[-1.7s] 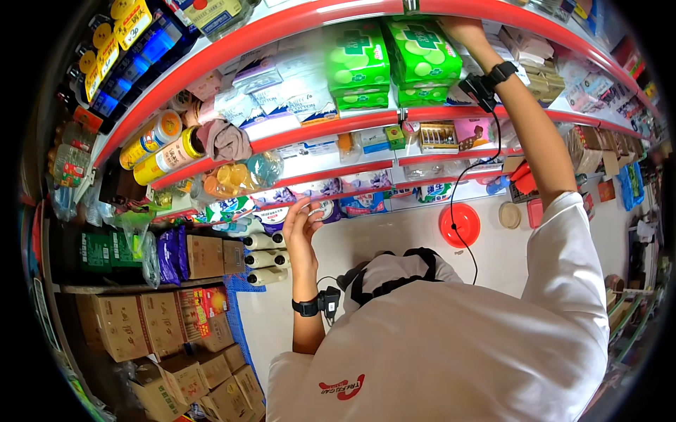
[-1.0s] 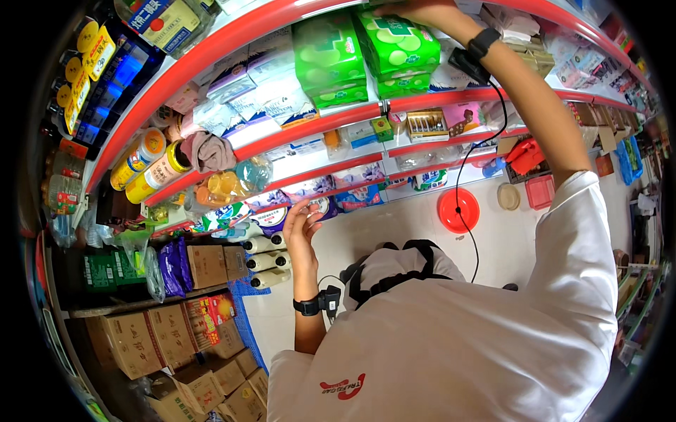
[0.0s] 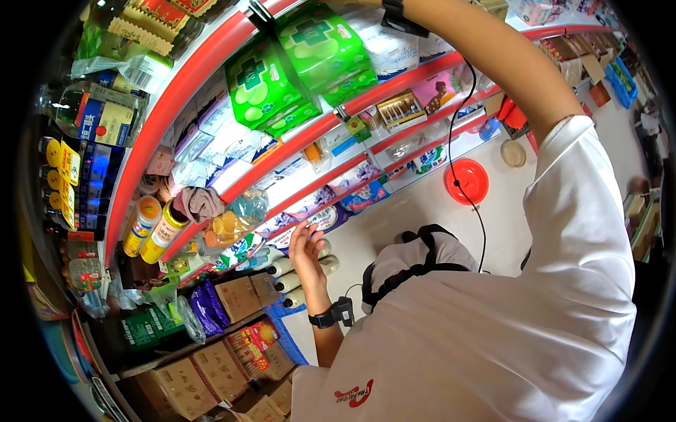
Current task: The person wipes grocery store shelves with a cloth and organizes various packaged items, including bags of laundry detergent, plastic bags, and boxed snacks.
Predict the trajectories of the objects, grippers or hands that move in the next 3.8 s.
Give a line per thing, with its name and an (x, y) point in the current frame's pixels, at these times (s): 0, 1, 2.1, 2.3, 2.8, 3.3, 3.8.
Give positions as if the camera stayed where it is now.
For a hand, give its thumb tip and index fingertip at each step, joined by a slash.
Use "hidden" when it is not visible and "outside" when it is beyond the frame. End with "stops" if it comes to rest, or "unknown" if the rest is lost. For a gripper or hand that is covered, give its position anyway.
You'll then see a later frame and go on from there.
left hand: (302, 232)/(305, 222) (317, 246)/(319, 237) (323, 238)/(325, 230) (319, 242)/(322, 235) (327, 240)/(329, 232) (331, 247)/(333, 240) (331, 237)/(335, 230)
right hand: outside (292, 3)/outside (307, 17)/(299, 8) (297, 54)/(292, 36) (344, 66)/(307, 66) (367, 159)/(336, 156) (440, 229)/(436, 214)

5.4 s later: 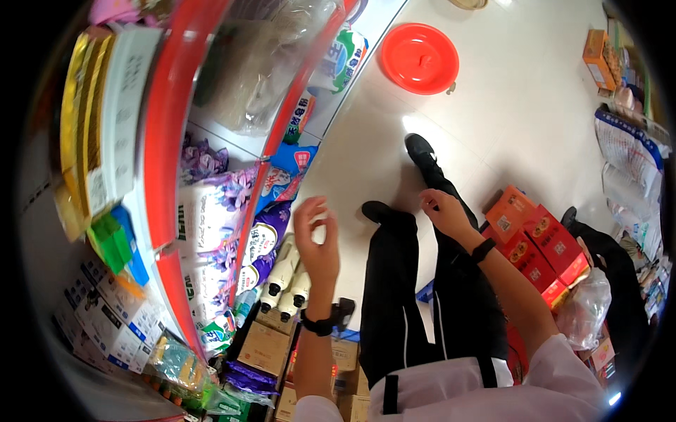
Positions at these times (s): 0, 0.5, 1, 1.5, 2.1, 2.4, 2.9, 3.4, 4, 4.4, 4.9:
pack of plastic bags with green label: (241, 93) (241, 93) (219, 60) (216, 62) (207, 75) (201, 92) (261, 128) (357, 175) (365, 162) (358, 157) (345, 161)
clear pack of striped plastic bags: (283, 37) (283, 37) (265, 3) (251, 8) (252, 18) (251, 61) (346, 64) (415, 144) (396, 145) (385, 136) (375, 148)
left hand: (334, 214)/(323, 200) (207, 130)/(199, 130) (207, 96)/(211, 99) (200, 90)/(214, 88) (189, 102)/(206, 97) (184, 123)/(194, 116) (231, 183)/(239, 168) (345, 215)/(311, 200) (356, 181)/(345, 175) (353, 174)/(346, 174) (340, 182)/(337, 185)
right hand: (425, 204)/(423, 198) (370, 116)/(369, 105) outside (289, 1)/outside (269, 11)/outside (259, 7)/outside (395, 96)/(405, 74) (453, 139)/(425, 153) (413, 138)/(403, 150) (403, 128)/(397, 140) (384, 139)/(390, 145)

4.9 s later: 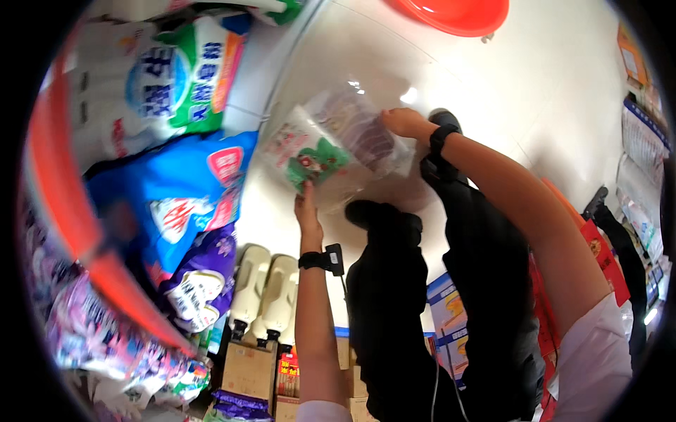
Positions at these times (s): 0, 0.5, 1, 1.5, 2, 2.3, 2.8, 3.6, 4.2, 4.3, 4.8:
pack of plastic bags with green label: (312, 156) (293, 173) stops
clear pack of striped plastic bags: (361, 129) (356, 156) stops
left hand: (307, 188)/(303, 188) (298, 346)/(286, 320) unknown
right hand: (376, 112)/(385, 120) (470, 153)/(471, 142) (514, 331)/(506, 296) outside/(455, 420) outside unknown

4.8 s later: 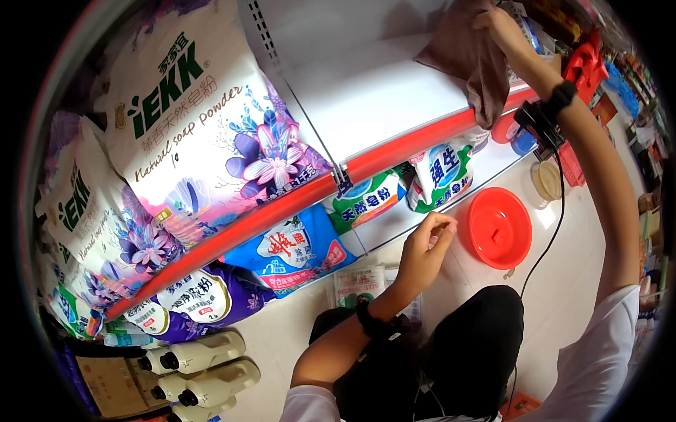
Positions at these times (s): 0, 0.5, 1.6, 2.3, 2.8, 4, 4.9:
mauve cleaning cloth: (470, 55) (405, 57) (298, 75) (452, 71) (345, 117) (433, 61) (394, 65)
right hand: (479, 15)/(468, 13) (392, 75)/(398, 71) (305, 89)/(304, 90) (420, 63)/(428, 76) (365, 149)/(353, 126) (447, 64)/(448, 70) (396, 73)/(409, 84)

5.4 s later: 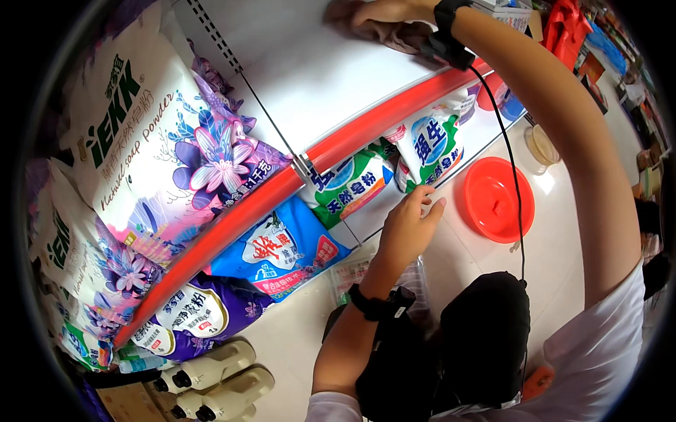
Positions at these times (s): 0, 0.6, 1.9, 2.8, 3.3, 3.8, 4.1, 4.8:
mauve cleaning cloth: (380, 27) (306, 96) (354, 57) (349, 41) (312, 43) (271, 79) (362, 33) (357, 87)
left hand: (437, 204)/(425, 194) (432, 207)/(420, 196) (444, 226)/(425, 205) (446, 230)/(427, 206) (436, 232)/(417, 206) (433, 233)/(415, 208) (431, 237)/(411, 210) (440, 248)/(421, 217)
right hand: (354, 33)/(364, 45) (369, 86)/(346, 94) (393, 52)/(387, 47) (337, 44)/(324, 53) (294, 56)/(290, 57) (290, 89)/(270, 87) (369, 43)/(381, 54) (358, 61)/(334, 44)

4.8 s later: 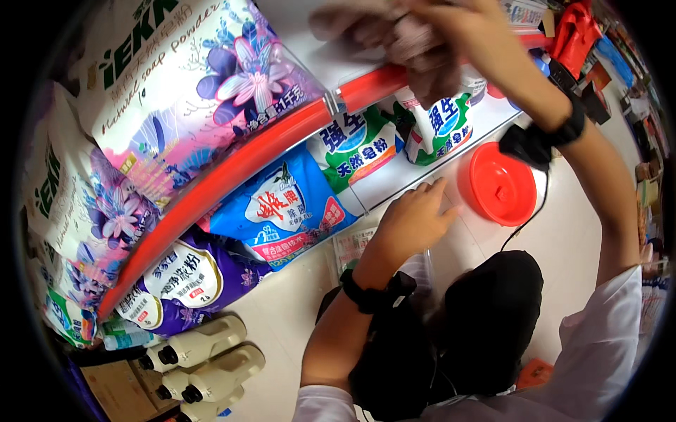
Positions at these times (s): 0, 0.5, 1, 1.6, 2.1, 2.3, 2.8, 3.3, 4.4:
mauve cleaning cloth: (396, 40) (461, 200) (350, 188) (364, 188) (366, 186) (376, 185) stops
pack of plastic bags with green label: (352, 251) (352, 251) (352, 251) (352, 251) (352, 251) (352, 251) (352, 251) (396, 258) (357, 285)
left hand: (459, 211)/(439, 182) (501, 304)/(501, 263) (500, 309)/(499, 269) (479, 294)/(471, 254) (483, 290)/(475, 254) (486, 290)/(476, 260) (381, 246)/(375, 255) (320, 276)/(310, 273) (331, 305)/(329, 299)
right hand: (412, 7)/outside (476, 193)/(460, 166) (367, 199)/(339, 194) (387, 193)/(381, 192) (392, 215)/(373, 200) (386, 230)/(373, 220) (397, 247)/(381, 226) (390, 250)/(374, 226) (367, 304)/(358, 265)

